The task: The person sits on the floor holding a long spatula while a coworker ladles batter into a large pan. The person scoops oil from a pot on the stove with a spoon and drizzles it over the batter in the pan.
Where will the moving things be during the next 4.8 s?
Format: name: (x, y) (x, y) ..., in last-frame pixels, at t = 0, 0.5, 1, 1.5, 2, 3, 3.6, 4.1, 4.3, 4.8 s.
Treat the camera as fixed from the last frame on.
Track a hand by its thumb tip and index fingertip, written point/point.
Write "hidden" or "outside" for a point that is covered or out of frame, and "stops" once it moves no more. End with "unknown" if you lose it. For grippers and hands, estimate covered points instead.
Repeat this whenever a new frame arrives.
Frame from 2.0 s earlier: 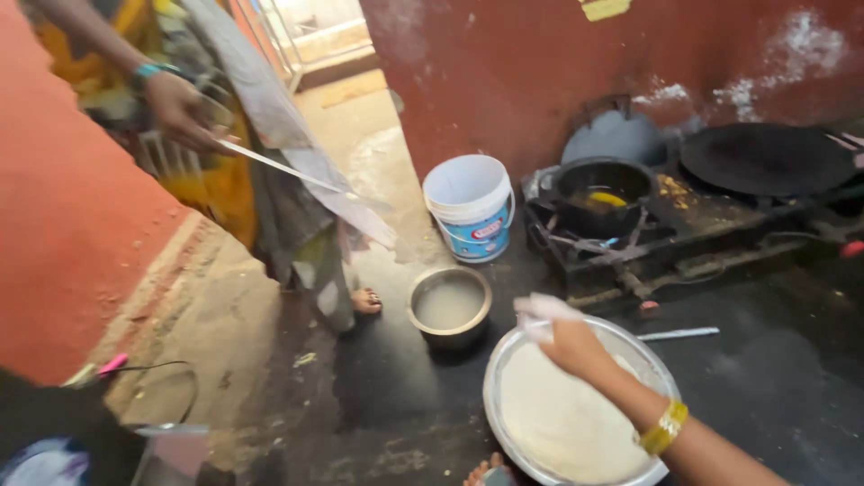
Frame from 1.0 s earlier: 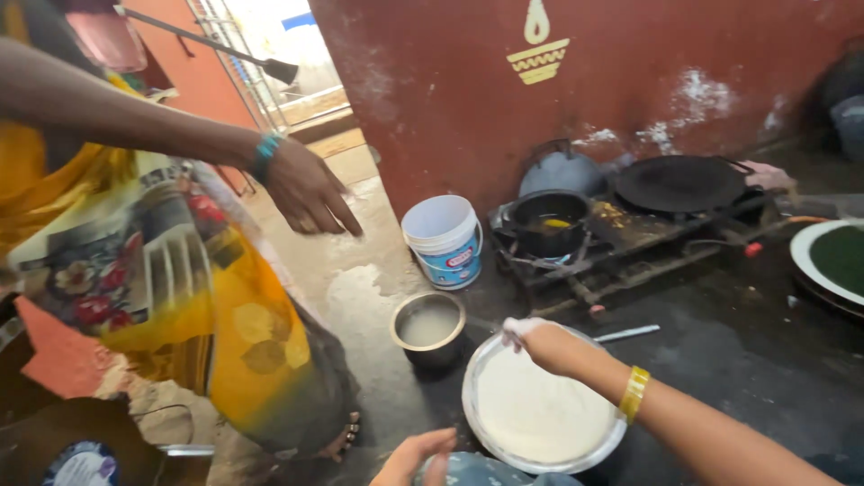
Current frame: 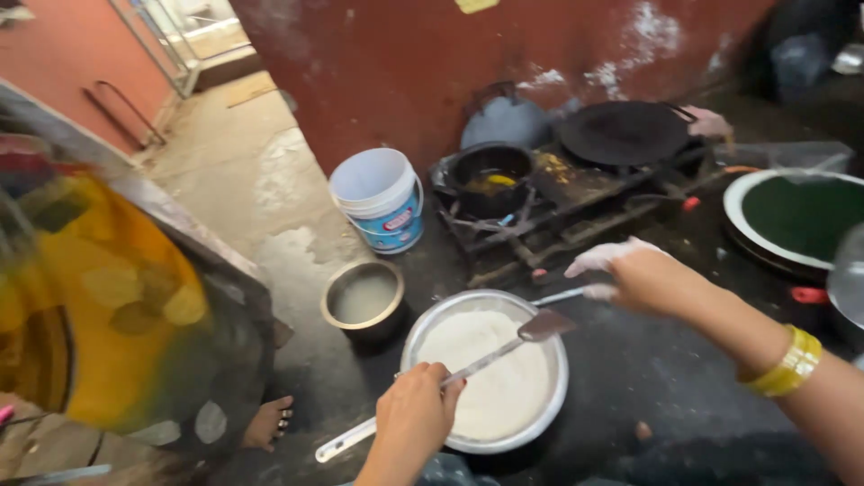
long steel spatula: (456, 377) (433, 345) (466, 318) (423, 358) (366, 395) (357, 375) (428, 318) (419, 311) stops
left hand: (460, 380)/(445, 385) (430, 358)/(419, 360) (464, 328)/(453, 326) (447, 352)/(430, 354) (392, 391)/(383, 368) (377, 366)/(369, 340) (428, 299)/(424, 283) (419, 297)/(406, 277) stops
right hand: (585, 294)/(574, 274) (506, 259)/(505, 267) (519, 215)/(514, 227) (537, 266)/(539, 252) (525, 296)/(519, 266) (515, 280)/(490, 251) (519, 292)/(499, 238) (528, 304)/(511, 263) (530, 308)/(514, 268) (532, 311)/(517, 275)

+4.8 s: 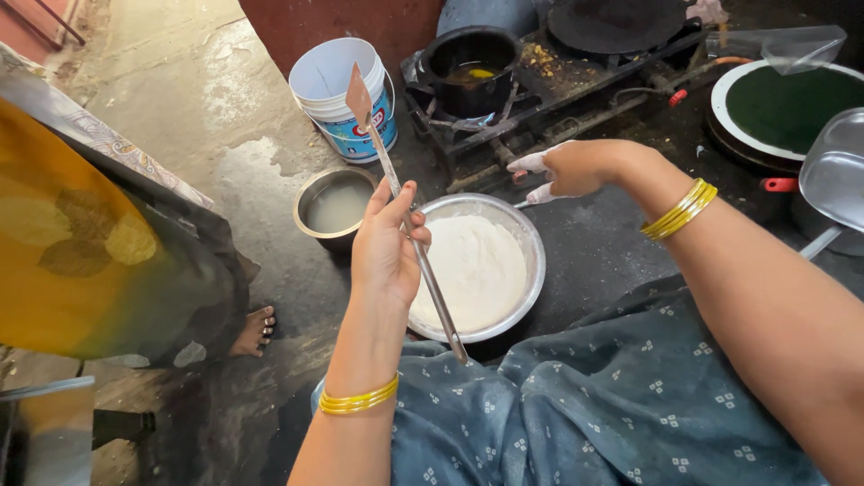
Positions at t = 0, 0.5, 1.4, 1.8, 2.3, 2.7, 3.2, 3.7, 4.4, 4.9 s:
long steel spatula: (405, 213) (409, 212) (418, 202) (420, 206) (390, 221) (383, 222) (389, 217) (396, 217) (361, 222) (312, 254)
left hand: (405, 188)/(397, 172) (410, 185)/(404, 169) (416, 183)/(419, 170) (415, 184)/(420, 170) (380, 191)/(384, 177) (374, 192)/(377, 178) (380, 192)/(384, 176) (386, 191)/(388, 175) (359, 205)/(356, 192) (311, 230)/(306, 217)
right hand: (529, 204)/(511, 167) (525, 205)/(508, 165) (506, 212)/(483, 172) (505, 214)/(482, 174) (519, 208)/(497, 171) (517, 210)/(496, 172) (514, 213)/(492, 174) (516, 211)/(494, 172) (524, 207)/(497, 175) (538, 198)/(509, 173)

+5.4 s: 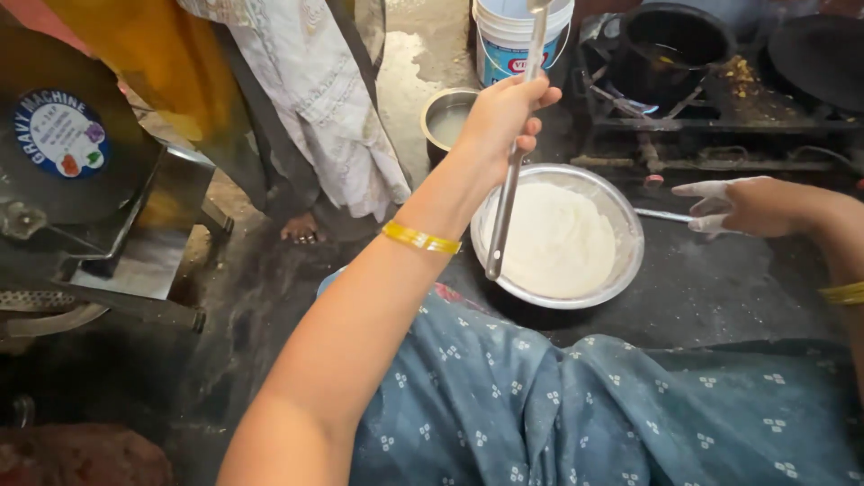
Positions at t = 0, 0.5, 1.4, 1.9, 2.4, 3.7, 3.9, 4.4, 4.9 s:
long steel spatula: (521, 121) (496, 126) (518, 151) (525, 217) (499, 186) (568, 197) (600, 182) (622, 180) (592, 167)
small steel ladle spoon: hidden hidden (322, 32) (322, 32) (322, 32) (851, 311) outside outside outside
left hand: (540, 82)/(543, 82) (518, 99)/(519, 102) (542, 123)/(542, 122) (555, 225)/(547, 188) (511, 226)/(512, 211) (606, 203)/(603, 198) (635, 195)/(635, 188) (661, 187)/(659, 181) (644, 160)/(643, 152)
right hand: (687, 228)/(675, 188) (626, 184)/(619, 163) (632, 181)/(621, 146) (670, 160)/(664, 133) (430, 97)/(412, 119) (852, 322)/(846, 323) outside outside outside

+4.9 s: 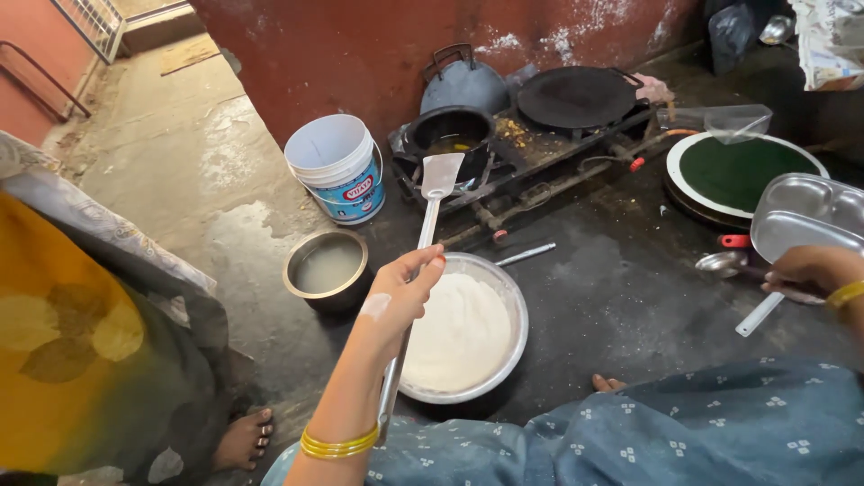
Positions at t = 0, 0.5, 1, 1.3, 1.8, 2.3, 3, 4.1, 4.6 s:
long steel spatula: (413, 283) (404, 287) (409, 285) (411, 286) (412, 282) (412, 282) (422, 281) (434, 276) (434, 275)
small steel ladle spoon: (760, 274) (780, 278) (771, 285) (757, 282) (734, 279) (717, 282) (717, 283) (725, 287) (722, 287)
left hand: (443, 263)/(445, 251) (434, 267)/(437, 253) (438, 265)/(441, 253) (440, 265)/(442, 252) (441, 263)/(444, 251) (442, 262)/(446, 250) (452, 262)/(454, 248) (463, 256)/(465, 243) (463, 256)/(464, 244)
right hand: (766, 276)/(777, 287) (793, 288)/(802, 300) (784, 290)/(794, 303) (773, 286)/(787, 299) (753, 282)/(768, 292) (735, 285)/(751, 290) (734, 290)/(748, 291) (746, 297)/(741, 296) (745, 297)/(738, 294)

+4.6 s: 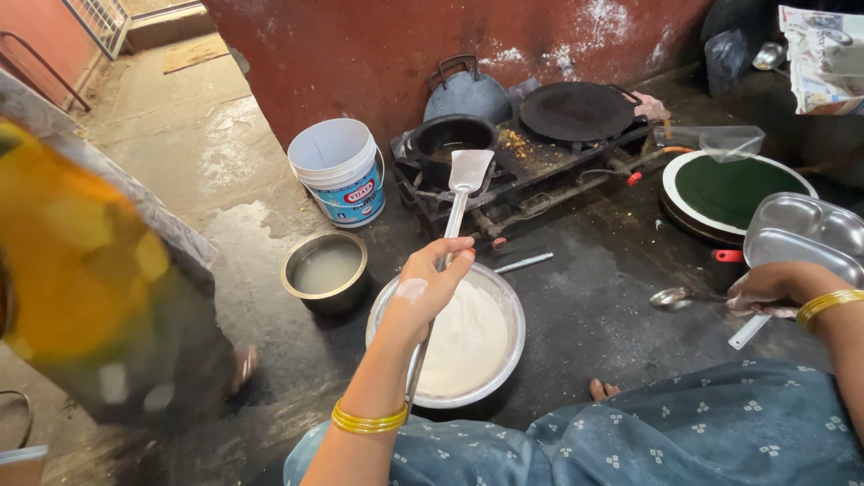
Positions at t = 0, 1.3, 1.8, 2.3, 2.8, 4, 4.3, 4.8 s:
right hand: (736, 309)/(729, 305) (727, 305)/(728, 308) (725, 307)/(724, 307) (722, 300)/(734, 306) (726, 303)/(722, 289) (724, 304)/(721, 294) (725, 302)/(718, 290) (737, 310)/(731, 296)

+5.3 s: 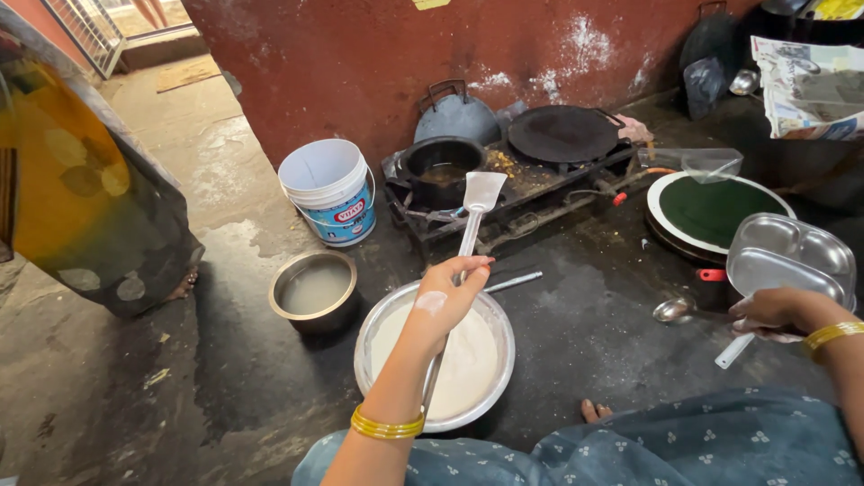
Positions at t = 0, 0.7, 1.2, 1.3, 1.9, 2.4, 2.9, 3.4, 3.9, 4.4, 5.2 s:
long steel spatula: (454, 286) (473, 283) (440, 295) (439, 297) (408, 318) (403, 318) (412, 307) (443, 293) (439, 294) (429, 305) (432, 309)
small steel ladle spoon: (720, 317) (725, 318) (722, 316) (722, 315) (700, 308) (689, 306) (691, 304) (692, 305) (733, 320) (755, 333) (739, 325)
left hand: (485, 271)/(489, 263) (503, 265)/(503, 259) (471, 279)/(471, 270) (468, 280)/(469, 272) (439, 298)/(439, 288) (432, 301)/(432, 291) (440, 289)/(440, 275) (474, 278)/(474, 268) (469, 283)/(470, 272) (461, 296)/(462, 285) (454, 315)/(455, 304)
right hand: (735, 329)/(730, 319) (739, 327)/(736, 317) (736, 328)/(732, 314) (735, 328)/(730, 313) (715, 322)/(707, 307) (702, 313)/(704, 315) (704, 317)/(699, 302) (706, 317)/(699, 304) (750, 335)/(761, 336) (771, 349)/(770, 349) (763, 343)/(780, 355)

